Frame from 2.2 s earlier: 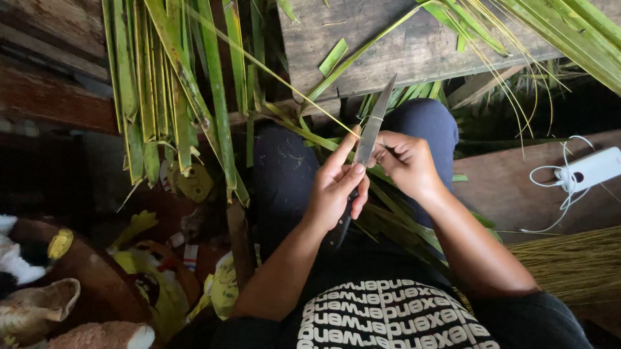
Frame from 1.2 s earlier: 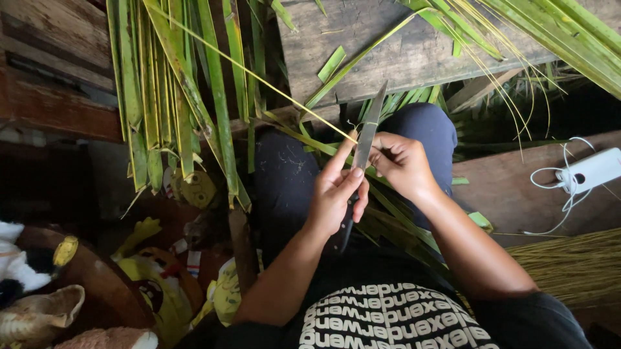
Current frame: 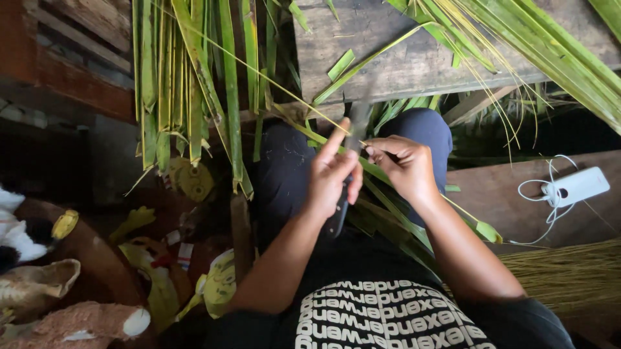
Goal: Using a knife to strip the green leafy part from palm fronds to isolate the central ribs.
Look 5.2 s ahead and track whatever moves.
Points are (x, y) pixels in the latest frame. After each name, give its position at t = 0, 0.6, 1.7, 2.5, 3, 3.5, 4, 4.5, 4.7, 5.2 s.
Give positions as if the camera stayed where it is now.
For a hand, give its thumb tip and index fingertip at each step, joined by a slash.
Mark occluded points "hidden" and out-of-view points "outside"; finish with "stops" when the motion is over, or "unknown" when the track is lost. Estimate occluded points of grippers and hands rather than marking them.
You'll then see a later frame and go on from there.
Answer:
black-handled knife: (348, 161) (337, 151) (344, 154) (330, 142) (353, 155) (354, 158) (328, 148) (364, 161) stops
thin yellow-green palm rib: (325, 117) (331, 123) (330, 120) (296, 109) (317, 114) (318, 113) (325, 108) (328, 109) (328, 109) (321, 106)
left hand: (354, 152)/(346, 119) (338, 144)/(334, 118) (347, 153)/(337, 121) (332, 146)/(319, 113) (355, 159)/(346, 123) (356, 159)/(345, 126) (330, 145)/(316, 113) (365, 166)/(353, 127) (363, 165)/(351, 125) (367, 166)/(358, 131)

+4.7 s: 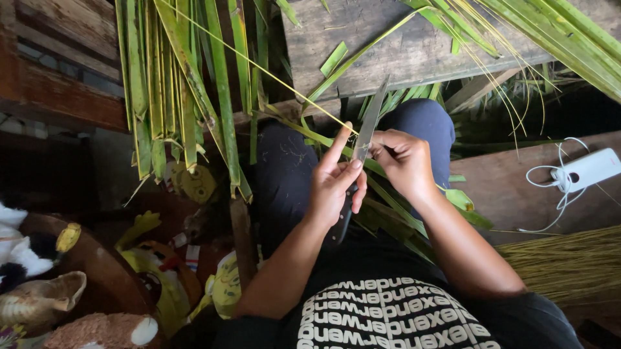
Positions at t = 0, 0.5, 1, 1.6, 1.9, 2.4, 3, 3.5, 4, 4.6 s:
black-handled knife: (359, 159) (361, 163) (320, 146) (329, 153) (355, 165) (343, 159) (342, 155) (306, 141) (358, 168) (344, 163)
thin yellow-green palm rib: (320, 109) (313, 106) (313, 108) (308, 114) (322, 112) (309, 108) (311, 105) (280, 109) (306, 108) (294, 108)
left hand: (359, 164)/(344, 124) (362, 165)/(353, 129) (320, 145)/(303, 114) (330, 148)/(318, 116) (358, 165)/(347, 129) (346, 155)/(335, 123) (342, 153)/(335, 123) (305, 141)/(293, 116) (361, 167)/(351, 132) (345, 157)/(340, 129)

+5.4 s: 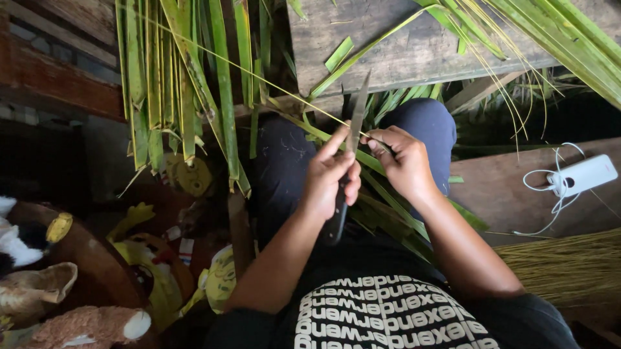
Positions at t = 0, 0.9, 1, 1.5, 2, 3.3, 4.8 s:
black-handled knife: (349, 157) (356, 164) (363, 170) (347, 163) (327, 149) (369, 151) (350, 150)
thin yellow-green palm rib: (306, 103) (315, 101) (319, 101) (311, 103) (314, 109) (485, 184) (455, 212)
left hand: (351, 154)/(345, 126) (359, 162)/(349, 127) (365, 170)/(358, 133) (348, 156)/(341, 123) (327, 146)/(317, 118) (366, 162)/(366, 123) (353, 153)/(324, 101)
right hand: (372, 142)/(365, 140) (377, 140)/(368, 147) (380, 144)/(377, 160) (376, 146)/(367, 148) (378, 151)/(369, 152) (375, 140)/(377, 144) (372, 147)/(365, 146)

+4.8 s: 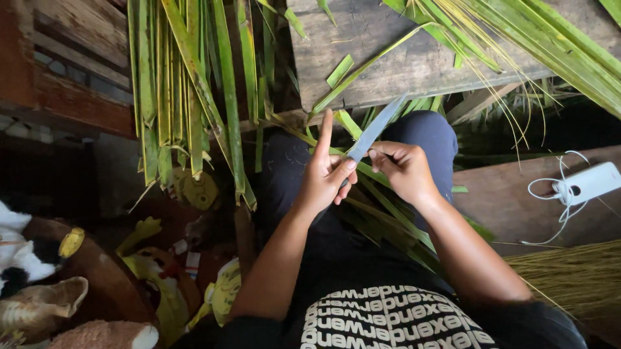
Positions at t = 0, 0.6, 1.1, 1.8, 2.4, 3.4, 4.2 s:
black-handled knife: (351, 159) (348, 155) (336, 144) (337, 146) (340, 147) (364, 161) (346, 140)
thin yellow-green palm rib: (456, 218) (457, 223) (453, 222) (475, 231) (476, 232) (464, 226) (467, 231)
left hand: (354, 162)/(325, 113) (350, 156)/(325, 113) (339, 147)/(331, 116) (339, 147)/(333, 116) (346, 142)/(340, 120) (368, 162)/(362, 134) (351, 141)/(336, 114)

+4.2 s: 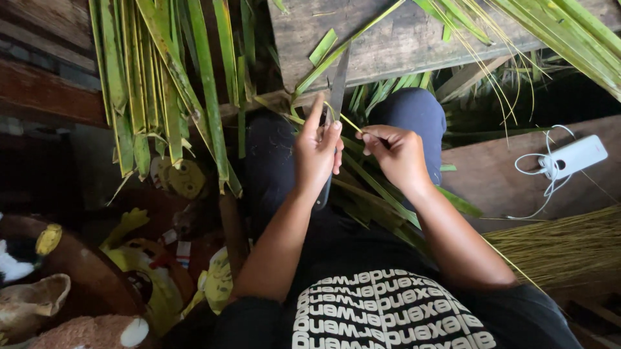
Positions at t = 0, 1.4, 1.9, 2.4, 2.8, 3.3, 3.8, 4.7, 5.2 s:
black-handled knife: (332, 124) (327, 130) (327, 129) (360, 155) (350, 150) (337, 140) (349, 143) (343, 149) (314, 128)
thin yellow-green palm rib: (456, 213) (448, 214) (453, 209) (448, 201) (448, 204) (426, 187) (408, 169) (422, 178) (459, 192)
left hand: (336, 125)/(321, 97) (333, 128)/(323, 105) (332, 130)/(320, 102) (365, 156)/(353, 119) (356, 144)/(351, 119) (341, 136)/(334, 109) (353, 144)/(344, 111) (348, 146)/(343, 125) (316, 127)/(305, 103)
right hand: (368, 139)/(360, 135) (366, 144)/(359, 141) (366, 144)/(358, 140) (374, 142)/(366, 143) (366, 142)/(358, 143) (364, 143)/(356, 140) (366, 144)/(356, 143) (371, 151)/(364, 149) (395, 164)/(388, 160)

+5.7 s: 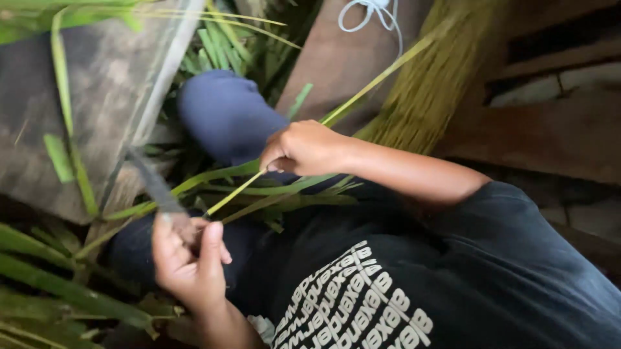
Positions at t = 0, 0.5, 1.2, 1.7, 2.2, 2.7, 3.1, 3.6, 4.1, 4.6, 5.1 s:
black-handled knife: (180, 218) (270, 188) (329, 153) (269, 179) (190, 253) (153, 294) (126, 315) (94, 321) (86, 332) (62, 313) (130, 247)
thin yellow-green palm rib: (335, 113) (361, 92) hidden hidden hidden hidden hidden hidden hidden hidden hidden
long green palm leaflet: (63, 291) (63, 291) (63, 291) (63, 291) (63, 291) (63, 291) (63, 291) (63, 291) outside outside outside
left hand: (213, 228)/(171, 206) (286, 183)/(269, 158) (346, 149)/(336, 141) (283, 185)/(260, 161) (208, 255)/(175, 248) (167, 295)/(145, 294) (135, 314)/(116, 315) (120, 324)/(100, 320) (114, 331)/(91, 328) (68, 314)/(69, 302) (121, 255)/(95, 231)
right hand: (281, 167)/(268, 171) (311, 150)/(302, 155) (355, 132)/(355, 132) (314, 158)/(315, 150) (191, 251)/(184, 245) (138, 291)/(126, 285) (126, 286)/(119, 280) (124, 322)/(84, 288) (107, 271)/(107, 257) (132, 253)/(130, 250) (142, 195)/(136, 197)

